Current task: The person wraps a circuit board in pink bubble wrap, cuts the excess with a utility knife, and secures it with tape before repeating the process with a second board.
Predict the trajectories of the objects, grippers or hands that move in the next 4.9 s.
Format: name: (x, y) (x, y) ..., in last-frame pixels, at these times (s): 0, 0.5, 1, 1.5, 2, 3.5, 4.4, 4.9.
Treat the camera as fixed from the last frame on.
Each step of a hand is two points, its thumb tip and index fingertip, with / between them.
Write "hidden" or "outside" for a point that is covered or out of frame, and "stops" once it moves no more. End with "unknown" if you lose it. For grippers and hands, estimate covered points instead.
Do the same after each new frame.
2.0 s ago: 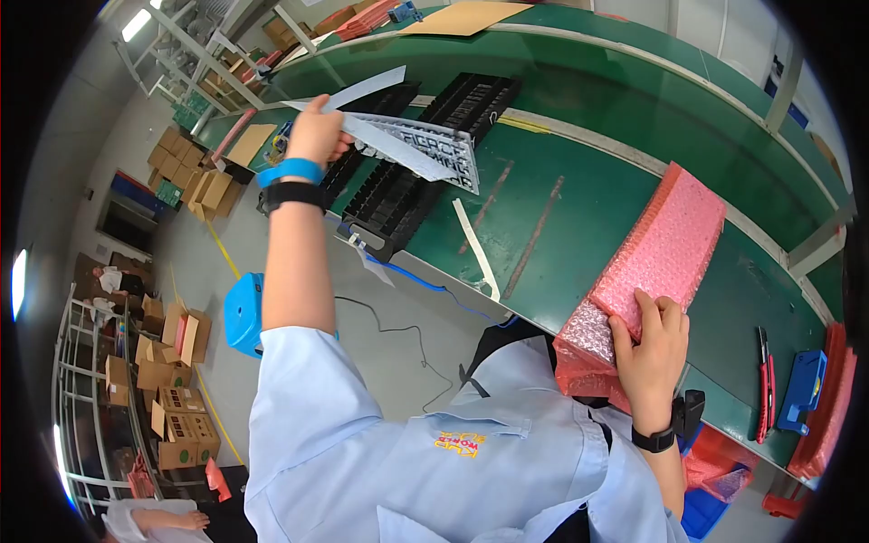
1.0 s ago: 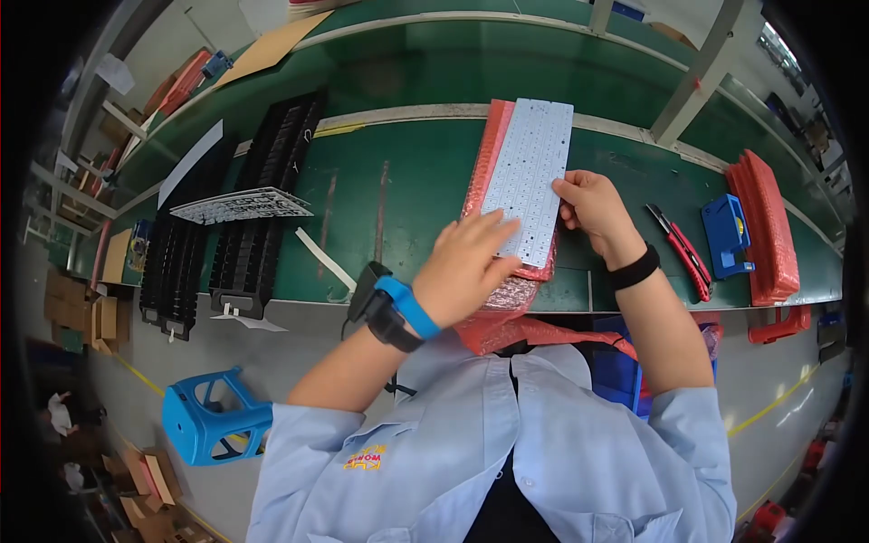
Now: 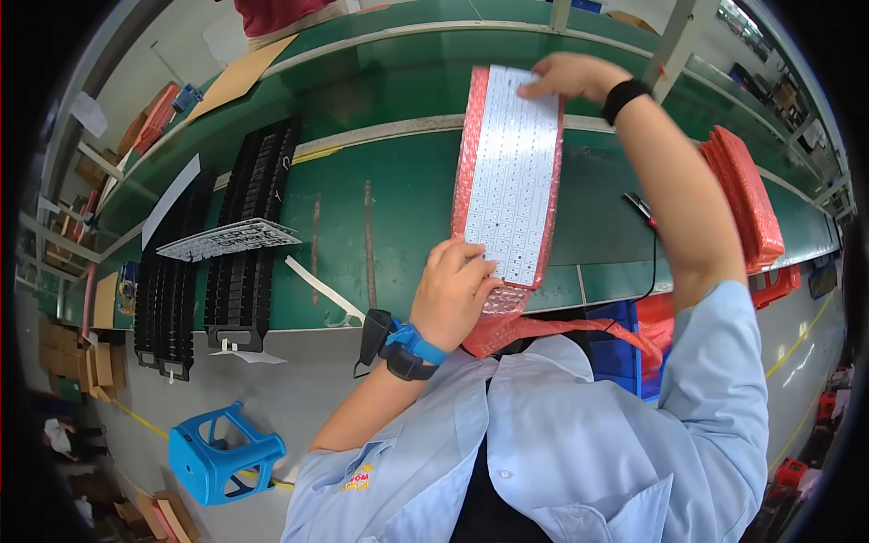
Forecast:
white keyboard circuit board: (513, 174) (563, 131) (627, 94) (618, 87) (618, 96) (576, 92) hidden hidden
pink bubble wrap bundle with trailing strip: (506, 179) (545, 135) (617, 96) (616, 92) (625, 103) (542, 160) (498, 158) (506, 153)
left hand: (493, 281)/(492, 265) (504, 337)/(514, 310) (480, 318)/(500, 302) (484, 311)/(505, 306) (485, 341)/(505, 333) (518, 236)/(524, 231) (440, 362)/(449, 351) (442, 338)/(439, 328)
right hand: (517, 95)/(530, 90) (606, 63)/(590, 25) (674, 42)/(662, 8) (662, 34)/(658, 2) (665, 33)/outside (634, 42)/(637, 18) unknown

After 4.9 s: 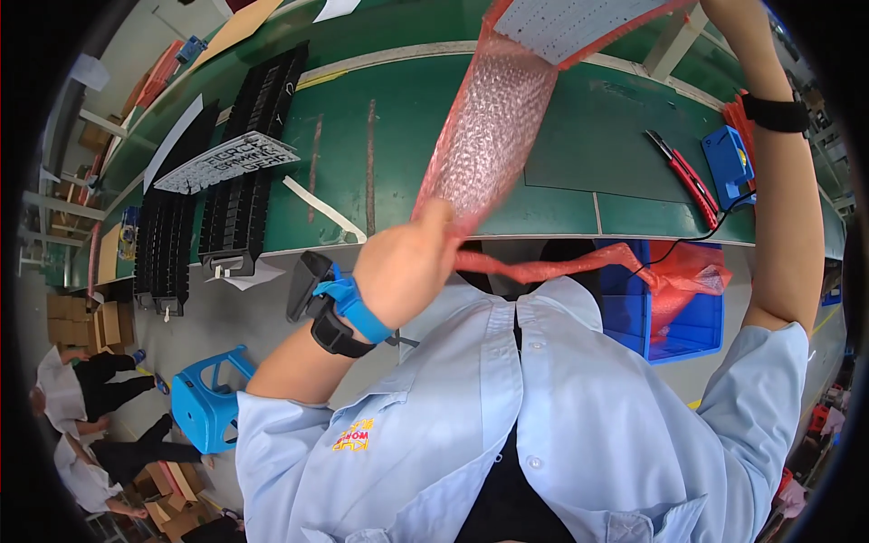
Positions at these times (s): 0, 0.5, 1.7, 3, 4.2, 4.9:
white keyboard circuit board: (225, 163) (225, 163) (225, 163) (225, 163) (234, 163) (211, 175)
pink bubble wrap bundle with trailing strip: (523, 68) (569, 64) (549, 116) (545, 93) hidden (540, 95)
left hand: (446, 259)/(444, 248) (512, 298)/(516, 271) (484, 213)/(483, 184) (494, 225)/(511, 193) (226, 152)/(223, 160) (186, 171)/(195, 184)

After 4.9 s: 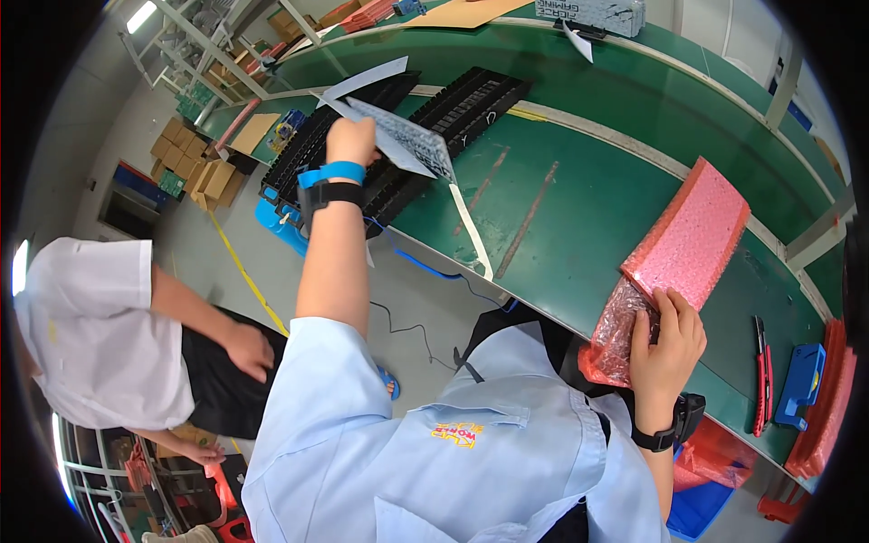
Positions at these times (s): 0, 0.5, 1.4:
white keyboard circuit board: (388, 141) (499, 146) (699, 254)
left hand: (368, 124)/(370, 138) (399, 143)/(415, 92) (640, 336)/(671, 299)
right hand: (648, 316)/(662, 292) (654, 320)/(666, 296) (685, 303)/(714, 279)

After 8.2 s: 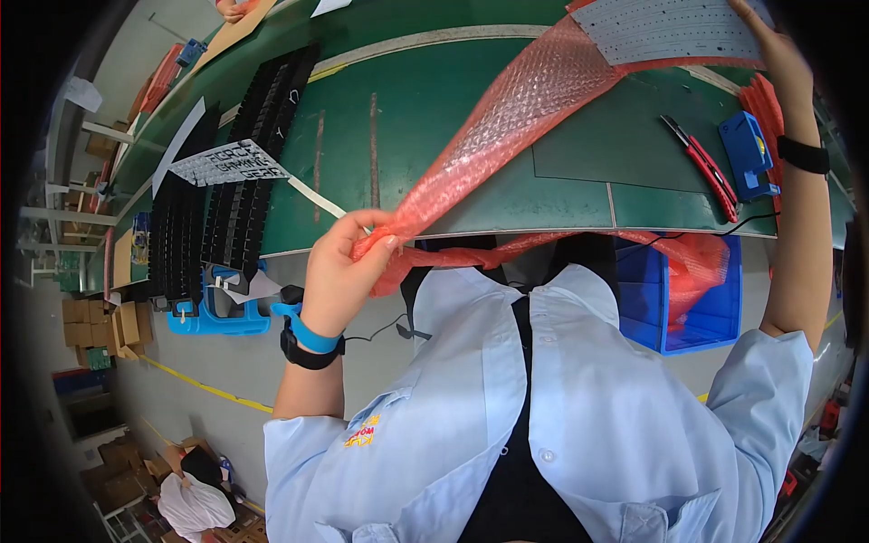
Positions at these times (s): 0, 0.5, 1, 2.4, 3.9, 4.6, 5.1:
pink bubble wrap bundle with trailing strip: (584, 61) (577, 70) (605, 64) (595, 125) (600, 95) stops
left hand: (385, 241)/(385, 221) (446, 284)/(448, 276) (476, 263)/(477, 241) (545, 316)/(573, 306) (565, 215)/(556, 204) (561, 240)/(560, 229) (582, 174)/(591, 132)

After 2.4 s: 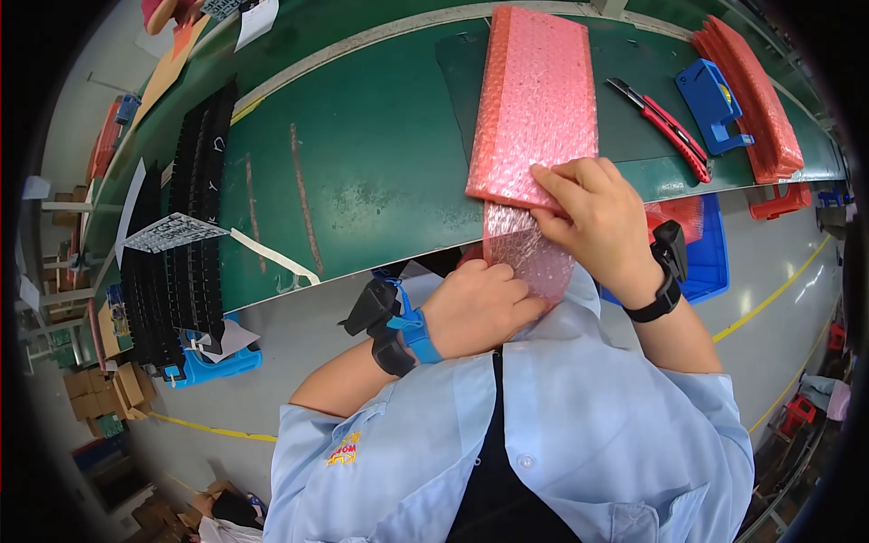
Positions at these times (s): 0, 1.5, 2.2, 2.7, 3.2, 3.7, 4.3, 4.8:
pink bubble wrap bundle with trailing strip: (535, 106) (535, 71) (541, 71) (538, 70) (530, 42) (522, 38) (514, 39) (514, 37)
left hand: (514, 319)/(542, 304) (515, 212)/(505, 202) (517, 239)/(514, 226) (529, 163)/(531, 115) (501, 149)/(487, 82) (494, 144)/(476, 62) (492, 145)/(475, 80) (500, 143)/(477, 81)
right hand: (547, 212)/(541, 170) (558, 187)/(573, 143) (568, 182)/(584, 142) (564, 169)/(580, 129) (536, 170)/(544, 100) (525, 165)/(531, 95) (530, 141)/(532, 87) (542, 133)/(525, 90)

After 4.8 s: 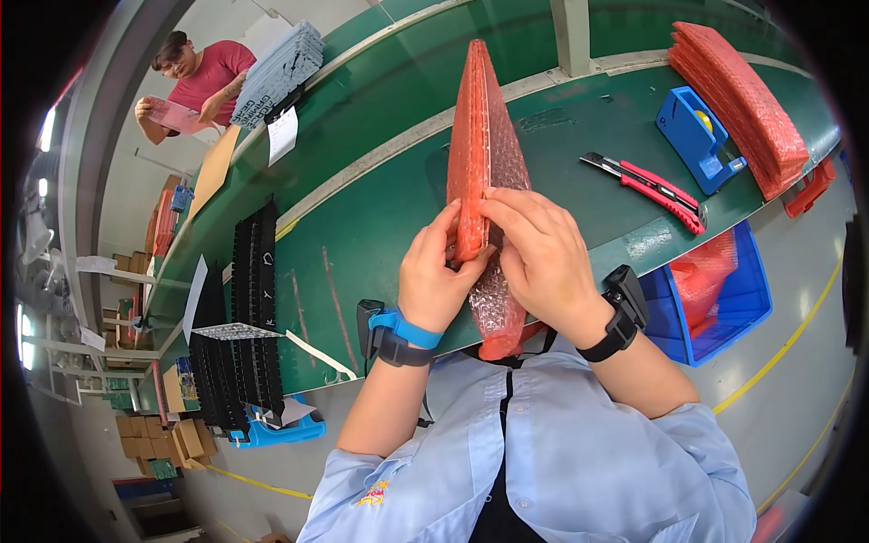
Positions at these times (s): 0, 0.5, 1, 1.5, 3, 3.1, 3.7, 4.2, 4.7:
pink bubble wrap bundle with trailing strip: (477, 149) (478, 149) (479, 149) (477, 150) (496, 167) (485, 148) (485, 143) (479, 152) (483, 157)
red utility knife: (649, 190) (649, 190) (649, 190) (649, 190) (502, 212) (489, 179) (496, 186) (498, 225) (514, 242)
left hand: (489, 249)/(457, 198) (492, 251)/(459, 200) (491, 252)/(464, 205) (489, 250)/(464, 204) (527, 350)/(516, 347) (512, 328)/(501, 325) (495, 324)/(488, 313) (506, 338)/(496, 316) (463, 292)/(445, 266)
right hand: (515, 240)/(487, 208) (518, 238)/(495, 204) (524, 235)/(497, 205) (520, 240)/(487, 206) (525, 219)/(528, 186) (514, 192)/(520, 162) (519, 200)/(525, 167) (519, 245)/(535, 206) (533, 265)/(547, 232)

